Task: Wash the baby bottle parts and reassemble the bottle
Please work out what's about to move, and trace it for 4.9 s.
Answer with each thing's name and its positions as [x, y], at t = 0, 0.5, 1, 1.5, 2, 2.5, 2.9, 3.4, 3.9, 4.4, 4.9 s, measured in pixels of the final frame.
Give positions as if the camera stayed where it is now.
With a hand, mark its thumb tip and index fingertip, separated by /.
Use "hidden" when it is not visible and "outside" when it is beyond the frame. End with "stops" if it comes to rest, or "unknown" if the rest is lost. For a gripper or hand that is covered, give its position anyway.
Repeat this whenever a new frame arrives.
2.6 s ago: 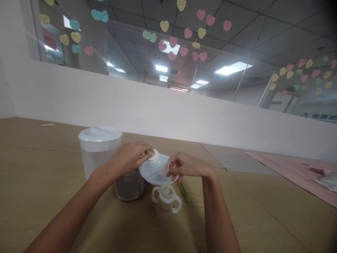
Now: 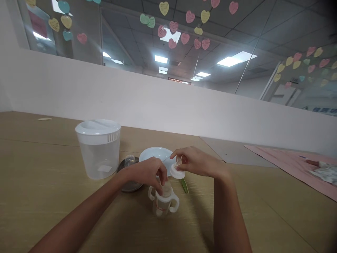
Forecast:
baby bottle with two handles: [163, 200] [163, 194] [159, 188] stops
white screw collar ring: [177, 171] [172, 179] [163, 176] [163, 178] [163, 177] [162, 177] [161, 177] [161, 177] [161, 176] [162, 180] [162, 180]
clear silicone nipple: [179, 162] [172, 170] [165, 168] [163, 170] [164, 170] hidden hidden hidden hidden hidden [163, 171]
clear dome bottle cap: [130, 162] [130, 162] [130, 162] [130, 162] [130, 162] [130, 162] [130, 162] [130, 162] [133, 156] [164, 170] [164, 168]
left hand: [164, 195]/[164, 188] [166, 189]/[168, 173] [161, 188]/[166, 172] [159, 190]/[162, 181] [157, 190]/[167, 175] [155, 189]/[160, 180] [158, 190]/[163, 179] [150, 189]/[161, 168] [137, 157]/[140, 148] [166, 178]/[172, 166] [165, 181]/[169, 161]
right hand: [178, 168]/[171, 161] [174, 174]/[173, 173] [168, 172]/[163, 174] [164, 172]/[161, 174] [160, 165]/[164, 174] [161, 168]/[161, 171] [162, 174]/[162, 169] [161, 175]/[161, 172] [159, 177]/[163, 168] [170, 179]/[173, 170] [167, 179]/[172, 171]

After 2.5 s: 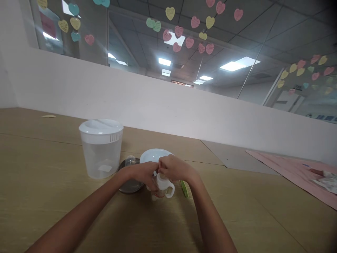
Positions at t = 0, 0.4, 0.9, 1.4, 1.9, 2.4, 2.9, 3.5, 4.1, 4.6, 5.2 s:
white screw collar ring: [163, 180] [162, 179] [162, 180] [162, 179] [163, 183] [163, 183] [161, 182] [159, 184] [157, 180] [157, 181] [156, 182]
clear dome bottle cap: [131, 161] [131, 161] [131, 161] [135, 157] [167, 173] [166, 171] [164, 170] [165, 179] [176, 162] [161, 166] hidden
left hand: [156, 191]/[161, 183] [158, 193]/[163, 181] [150, 191]/[162, 170] [138, 158]/[142, 149] [167, 181]/[174, 169] [166, 184]/[170, 164] [160, 192]/[159, 173] [165, 200]/[158, 181] [160, 194]/[157, 179] unknown
right hand: [162, 171]/[162, 173] [163, 177]/[163, 172] [162, 177]/[162, 174] [160, 179]/[164, 170] [171, 182]/[174, 173] [168, 182]/[173, 174] [164, 186]/[162, 167] [160, 189]/[160, 175] [172, 171]/[171, 158] [160, 173]/[159, 166] [157, 187]/[150, 178]

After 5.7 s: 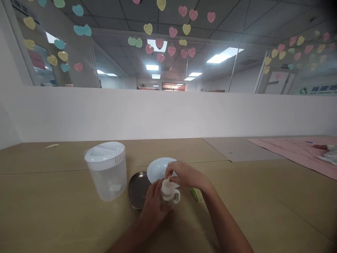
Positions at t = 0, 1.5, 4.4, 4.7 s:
translucent pitcher with white lid: [107, 170] [107, 170] hidden [114, 167]
white screw collar ring: [168, 187] [174, 156] [156, 178] [156, 178]
clear silicone nipple: [167, 181] [177, 152] hidden hidden
left hand: [170, 207]/[164, 181] [167, 176]/[168, 174] unknown
right hand: [172, 180]/[167, 182] [178, 150]/[177, 149] [187, 179]/[187, 181] [187, 179]/[187, 181]

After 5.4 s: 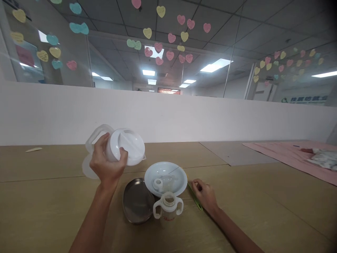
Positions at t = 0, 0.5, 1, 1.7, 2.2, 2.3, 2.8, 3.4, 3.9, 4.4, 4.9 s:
translucent pitcher with white lid: [115, 151] [120, 150] [132, 148] [133, 148] [149, 159] [151, 159] [134, 166] [99, 179] [104, 179] stops
yellow sponge brush with green handle: [195, 197] [195, 197] [195, 197] [195, 197] [195, 197] [195, 197] [195, 197] [195, 197] [193, 190] [193, 179] [192, 179]
left hand: [122, 149]/[108, 134] [134, 152]/[128, 136] [147, 156]/[146, 143] [147, 155]/[144, 143] [145, 152]/[140, 138] [148, 154]/[142, 138] [125, 149]/[119, 136] [79, 156]/[66, 142] [87, 146]/[81, 129] [174, 181]/[177, 185] [171, 184]/[170, 187]
right hand: [192, 182]/[192, 186] [192, 184]/[192, 189] [192, 186]/[192, 192] [192, 187]/[191, 193] [192, 188]/[191, 192] [192, 188]/[191, 192] [192, 188]/[191, 192] [191, 189]/[192, 194] [190, 192]/[188, 189] [191, 185]/[190, 182] [190, 185]/[188, 184]

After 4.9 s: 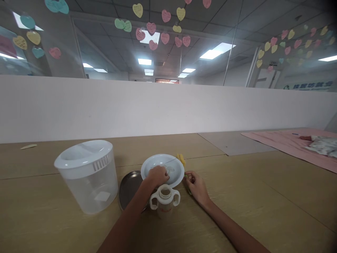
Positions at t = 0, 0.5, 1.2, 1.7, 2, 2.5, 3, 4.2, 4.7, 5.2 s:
clear dome bottle cap: hidden hidden hidden hidden hidden hidden hidden hidden [156, 161] [158, 168]
bottle straw with white disc and weight: hidden hidden [167, 158] [162, 157] [163, 153] [158, 149] [158, 149] [123, 204] stops
yellow sponge brush with green handle: [185, 174] [185, 166] [181, 166] [182, 168] [186, 168] [179, 172] [178, 176] [183, 171] [183, 170] [181, 175]
left hand: [167, 177]/[166, 180] [167, 173]/[167, 175] [165, 157]/[167, 161] [165, 159]/[166, 160] [164, 155]/[167, 154] [159, 151]/[164, 149] [159, 150]/[165, 150] unknown
right hand: [186, 177]/[184, 176] [192, 173]/[191, 166] [187, 176]/[183, 174] [186, 180]/[182, 181] [186, 179]/[183, 178] [185, 182]/[182, 178] [185, 185]/[181, 180] [187, 180]/[184, 178] [188, 179]/[184, 176] [187, 184]/[182, 178]

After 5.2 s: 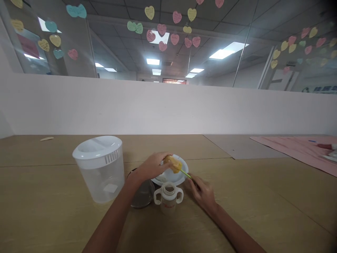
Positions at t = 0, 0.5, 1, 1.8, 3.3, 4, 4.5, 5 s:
clear silicone nipple: hidden hidden hidden hidden [166, 150] [156, 158] [150, 176] [145, 192]
clear dome bottle cap: [167, 162] [153, 151] [142, 172] [138, 177] [138, 177] [138, 177] hidden hidden
yellow sponge brush with green handle: [185, 174] [187, 169] [184, 171] [185, 170] [194, 169] [189, 173] stops
left hand: [172, 162]/[173, 161] [152, 157]/[160, 145] [143, 174]/[150, 165] [162, 175]/[166, 177] [167, 151]/[164, 149] [155, 160]/[156, 160] [143, 184]/[146, 180] [155, 169]/[159, 170]

